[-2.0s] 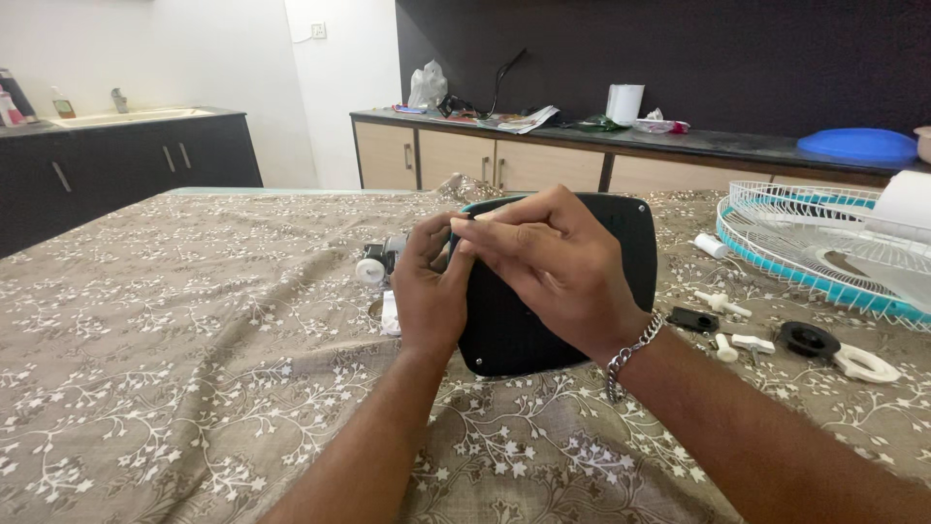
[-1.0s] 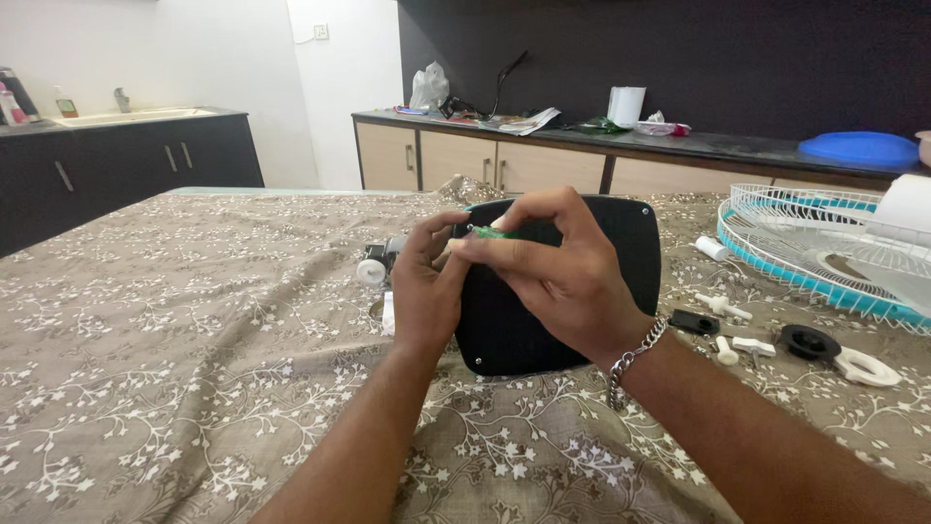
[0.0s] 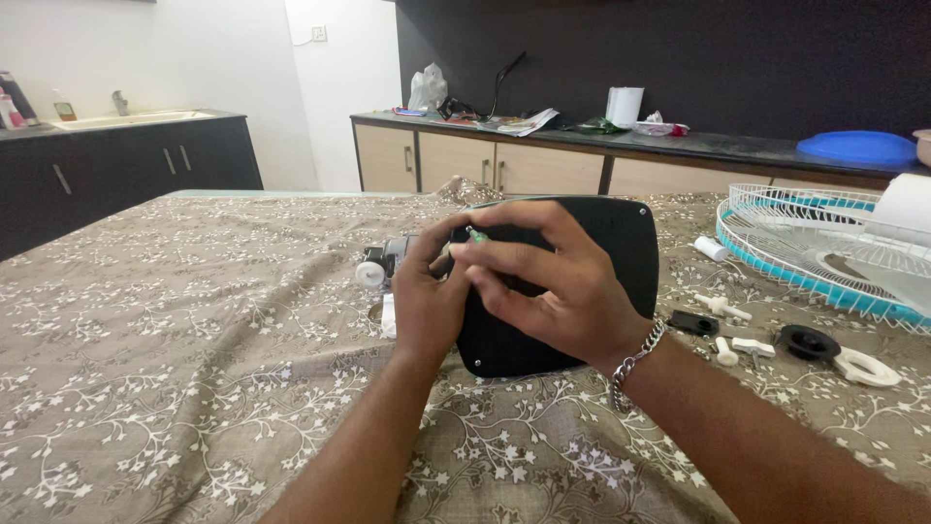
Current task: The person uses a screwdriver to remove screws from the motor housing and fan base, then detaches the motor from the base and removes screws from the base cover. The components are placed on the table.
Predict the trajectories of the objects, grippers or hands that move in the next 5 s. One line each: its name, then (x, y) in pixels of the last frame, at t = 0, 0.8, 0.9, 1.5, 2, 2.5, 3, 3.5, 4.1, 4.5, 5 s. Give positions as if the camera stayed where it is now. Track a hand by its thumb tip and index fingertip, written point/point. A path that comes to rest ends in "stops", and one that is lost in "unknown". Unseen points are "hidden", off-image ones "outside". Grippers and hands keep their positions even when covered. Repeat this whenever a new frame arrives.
green screwdriver: (479, 237) (486, 240) (494, 237) (525, 224) (558, 287) (556, 292) (565, 281) (677, 299) (713, 317) (710, 316) (721, 216)
left hand: (474, 248)/(464, 219) (473, 247)/(465, 218) (472, 247)/(464, 219) (466, 240)/(464, 222) (481, 222)/(454, 227) (464, 236)/(471, 218) (518, 238)/(507, 228) (638, 327)/(629, 306) (501, 278)/(428, 241) (488, 282)/(441, 255) (622, 228)/(621, 191)
right hand: (482, 281)/(472, 254) (485, 267)/(474, 250) (475, 260)/(468, 239) (509, 240)/(507, 214) (534, 298)/(538, 318) (536, 305)/(532, 316) (548, 282)/(536, 291) (658, 306)/(629, 305) (694, 333)/(700, 327) (695, 326)/(704, 329) (749, 214)/(734, 229)

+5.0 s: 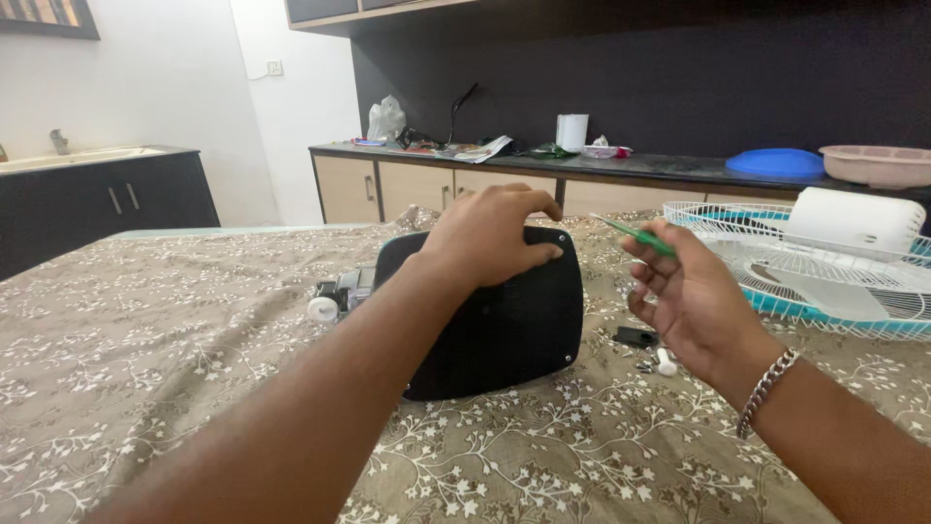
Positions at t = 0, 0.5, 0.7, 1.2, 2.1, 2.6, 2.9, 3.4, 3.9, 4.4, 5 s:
green screwdriver: (643, 237) (600, 281) (607, 271) (603, 261) (604, 243) (578, 244) stops
right hand: (666, 235)/(655, 248) (606, 262)/(579, 269) (612, 258)/(578, 265) (611, 253)/(577, 256) (605, 254)/(608, 231) (579, 267)/(575, 236) (591, 269)/(591, 235) (576, 269)/(569, 246) (577, 271)/(572, 247) (588, 270)/(572, 257) (567, 277)/(574, 257)

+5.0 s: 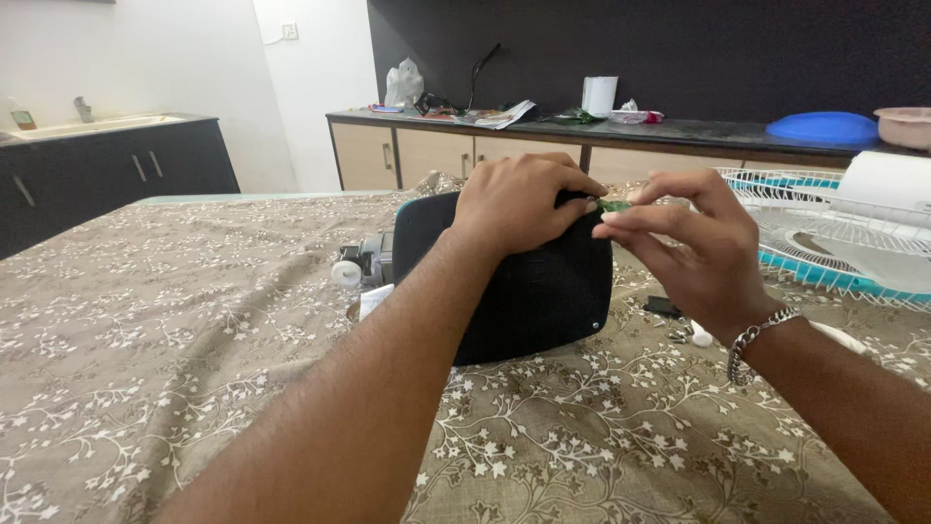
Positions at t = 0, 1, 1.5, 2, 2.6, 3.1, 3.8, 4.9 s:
black fan base: (508, 275) (508, 275) (508, 275) (509, 276) (512, 276) (507, 280) (447, 188) (500, 205)
green screwdriver: (614, 207) (641, 204) (640, 239) (640, 269) (703, 289) (692, 307) (553, 234) (566, 268)
left hand: (592, 209)/(595, 195) (597, 220)/(596, 179) (602, 206)/(585, 189) (601, 220)/(597, 207) (498, 236)/(464, 238) (453, 288)/(434, 289) (446, 244)/(436, 241) (486, 261)/(468, 253)
right hand: (604, 241)/(612, 218) (624, 221)/(634, 189) (645, 185)/(625, 188) (626, 202)/(596, 231) (669, 301)/(678, 306) (664, 323)/(670, 322) (537, 251)/(525, 240) (553, 277)/(545, 269)

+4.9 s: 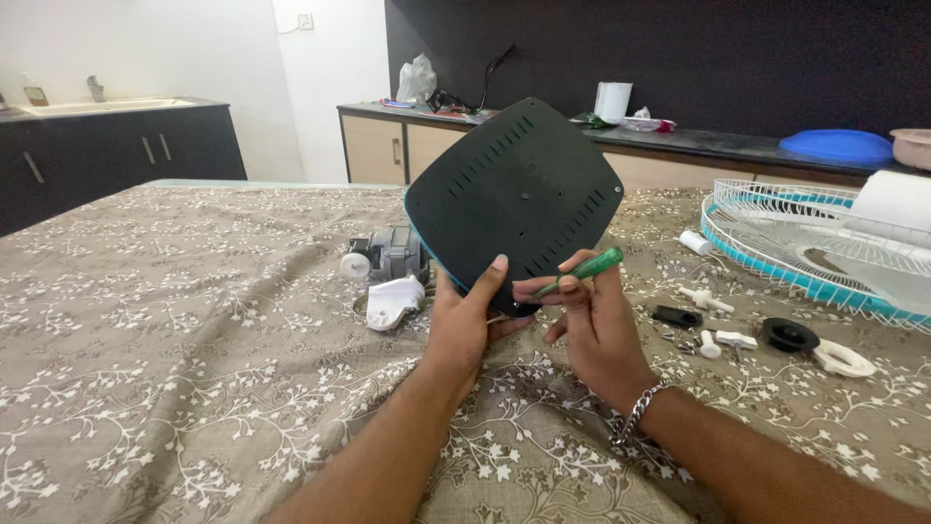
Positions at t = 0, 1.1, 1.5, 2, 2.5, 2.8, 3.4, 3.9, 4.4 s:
green screwdriver: (580, 271) (538, 284) (555, 287) (539, 280) (556, 250) (571, 253) (562, 271) (541, 272) (530, 289)
left hand: (499, 259)/(481, 250) (493, 259)/(475, 244) (494, 261)/(475, 245) (495, 253)/(476, 249) (480, 248)/(467, 242) (486, 250)/(469, 244) stops
right hand: (567, 279)/(559, 271) (521, 297)/(525, 263) (520, 292)/(523, 263) (536, 280)/(541, 233) (569, 234)/(559, 223) (582, 232)/(580, 228) (567, 263)/(565, 251) (529, 288)/(539, 239) (525, 313)/(530, 273)

